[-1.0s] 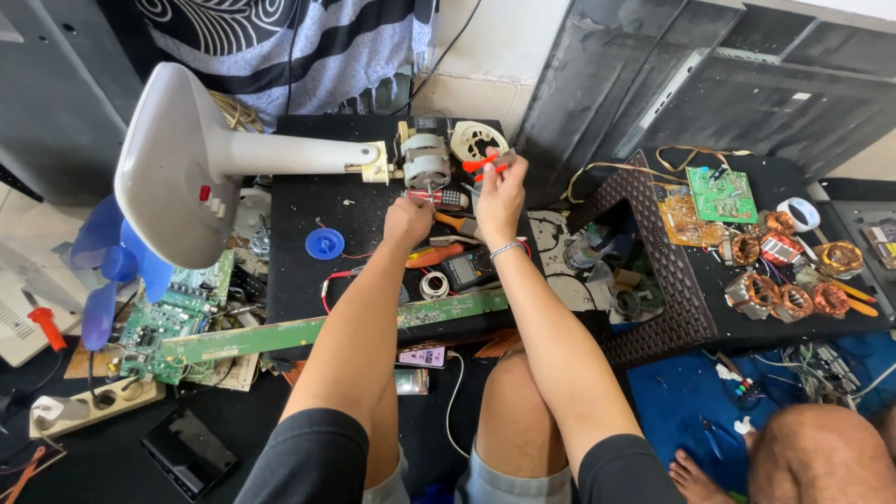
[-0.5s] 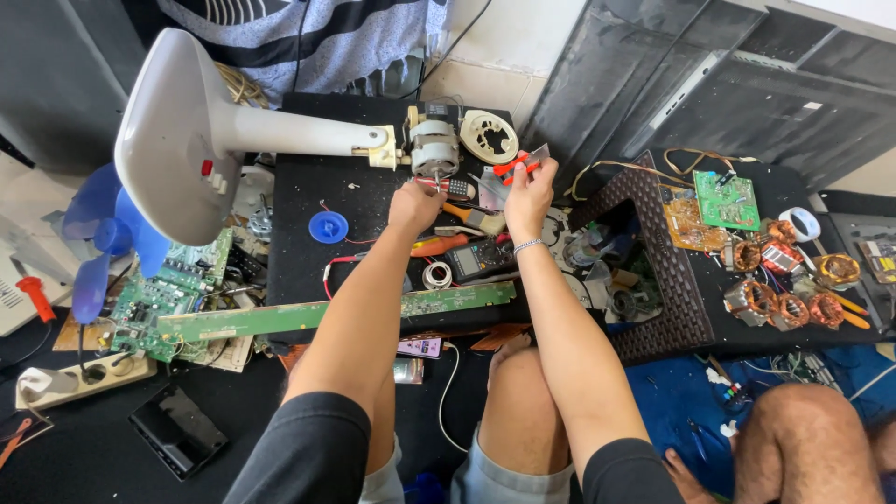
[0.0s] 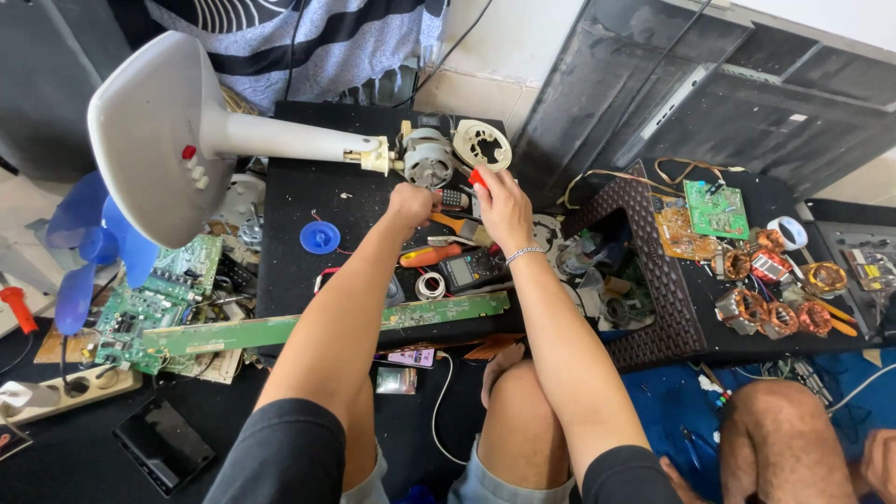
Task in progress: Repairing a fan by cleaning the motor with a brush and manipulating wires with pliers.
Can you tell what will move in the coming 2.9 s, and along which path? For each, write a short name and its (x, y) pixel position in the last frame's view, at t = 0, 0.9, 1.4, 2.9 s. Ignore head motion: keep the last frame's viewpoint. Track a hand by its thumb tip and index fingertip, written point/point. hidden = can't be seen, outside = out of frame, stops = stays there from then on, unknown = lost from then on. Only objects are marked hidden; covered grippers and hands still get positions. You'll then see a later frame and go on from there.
right hand: (478, 184)/(476, 167) (470, 194)/(469, 183) stops

